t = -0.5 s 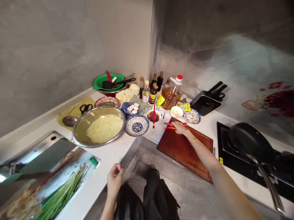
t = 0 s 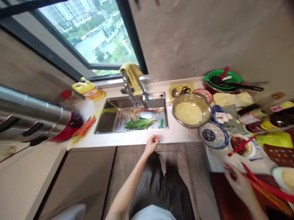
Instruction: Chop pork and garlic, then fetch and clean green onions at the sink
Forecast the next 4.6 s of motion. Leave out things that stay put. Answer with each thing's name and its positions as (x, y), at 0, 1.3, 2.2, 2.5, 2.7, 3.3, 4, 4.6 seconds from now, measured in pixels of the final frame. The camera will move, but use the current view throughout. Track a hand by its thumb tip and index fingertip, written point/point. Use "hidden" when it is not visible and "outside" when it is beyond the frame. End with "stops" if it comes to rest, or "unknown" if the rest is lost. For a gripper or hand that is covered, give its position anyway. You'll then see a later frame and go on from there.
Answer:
handful of green onions: (140, 124) (141, 123) (146, 123) (145, 122) (144, 121) (145, 121) (146, 122) (145, 125)
left hand: (160, 138)/(160, 138) (143, 117)/(145, 118) (141, 117)/(141, 119) (140, 116)/(140, 117) (137, 115)/(138, 117) (139, 115)/(140, 117) (139, 115)/(140, 117) (138, 111)/(140, 114)
right hand: (216, 167)/(213, 158) (145, 113)/(144, 114) (146, 113)/(144, 115) (141, 114)/(140, 115) (148, 112)/(146, 113) (142, 112)/(140, 112) (143, 111)/(142, 113) (139, 114)/(139, 114)

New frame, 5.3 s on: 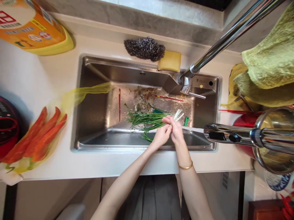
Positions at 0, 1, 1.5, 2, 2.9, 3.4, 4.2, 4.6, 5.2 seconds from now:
handful of green onions: (170, 124) (174, 127) (176, 128) (172, 123) (178, 125) (176, 126) (179, 127) (177, 129) (176, 127)
left hand: (171, 128)/(172, 133) (148, 119)/(148, 121) (166, 119)/(164, 118) (168, 120)/(166, 120) (179, 127)/(179, 129) (169, 124)/(168, 129) (168, 125)/(167, 130) (167, 123)/(166, 127) (174, 125)/(174, 127)

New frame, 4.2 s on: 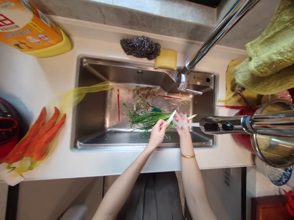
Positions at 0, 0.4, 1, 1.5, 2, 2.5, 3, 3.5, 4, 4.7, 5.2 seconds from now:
handful of green onions: (177, 124) (175, 126) (175, 124) (176, 125) (187, 124) (179, 123) (180, 124) (173, 124) (175, 125) (176, 124) (225, 135)
left hand: (166, 122)/(165, 127) (165, 120)/(165, 124) (173, 122)/(172, 124) (169, 121)/(170, 128) (163, 120)/(165, 125) (170, 123)/(170, 130) (169, 126)/(168, 132) (170, 125)/(170, 132) (170, 125)/(170, 131) (175, 126)/(175, 130) (152, 118)/(151, 120)
right hand: (185, 113)/(179, 112) (175, 116)/(169, 120) (174, 125)/(170, 126) (174, 117)/(174, 119) (193, 113)/(190, 114) (184, 113)/(179, 114) unknown

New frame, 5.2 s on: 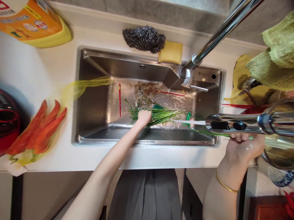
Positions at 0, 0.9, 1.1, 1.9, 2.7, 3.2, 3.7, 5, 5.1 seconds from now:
handful of green onions: (230, 134) (178, 114) (178, 115) (187, 116) (181, 119) (179, 121) stops
left hand: (154, 114)/(152, 116) (176, 117)/(173, 120) (177, 117)/(174, 121) (176, 117)/(172, 124) (171, 120)/(167, 126) (170, 121)/(169, 127) (167, 119)/(166, 125) (171, 124)/(171, 130) (173, 122)/(173, 128)
right hand: (247, 127)/(244, 133) (180, 105)/(175, 109) (181, 105)/(175, 110) (188, 105)/(182, 109) (176, 110)/(175, 109) (176, 112)/(173, 115) (180, 109)/(179, 110) (175, 116)/(171, 116) (177, 112)/(173, 114)

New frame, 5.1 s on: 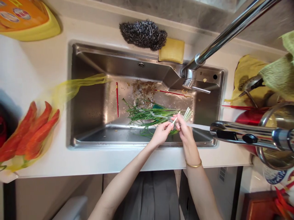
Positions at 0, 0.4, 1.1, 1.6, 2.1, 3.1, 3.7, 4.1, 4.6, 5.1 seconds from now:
handful of green onions: (180, 123) (182, 124) (182, 126) (180, 125) (188, 123) (192, 125) (184, 123) (180, 124) stops
left hand: (173, 124)/(173, 130) (171, 124)/(168, 130) (171, 127)/(170, 133) (172, 131)/(169, 133) (169, 131)/(166, 134) (169, 129)/(167, 136) (168, 129)/(166, 133) (165, 128)/(166, 126) (166, 130)/(164, 132) (170, 132)/(171, 135)
right hand: (177, 115)/(173, 116) (184, 112)/(177, 113) (177, 118)/(174, 118) (178, 117)/(176, 119) (186, 112)/(185, 114) (190, 114)/(190, 116) (185, 111)/(180, 116) (177, 118)/(174, 122) (181, 117)/(179, 120) (182, 117)/(180, 118)

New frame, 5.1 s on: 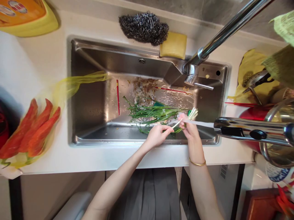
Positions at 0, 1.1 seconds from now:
handful of green onions: (184, 123) (178, 123)
left hand: (172, 129)/(173, 133) (173, 123)/(175, 127)
right hand: (184, 115)/(182, 116) (178, 113)/(174, 113)

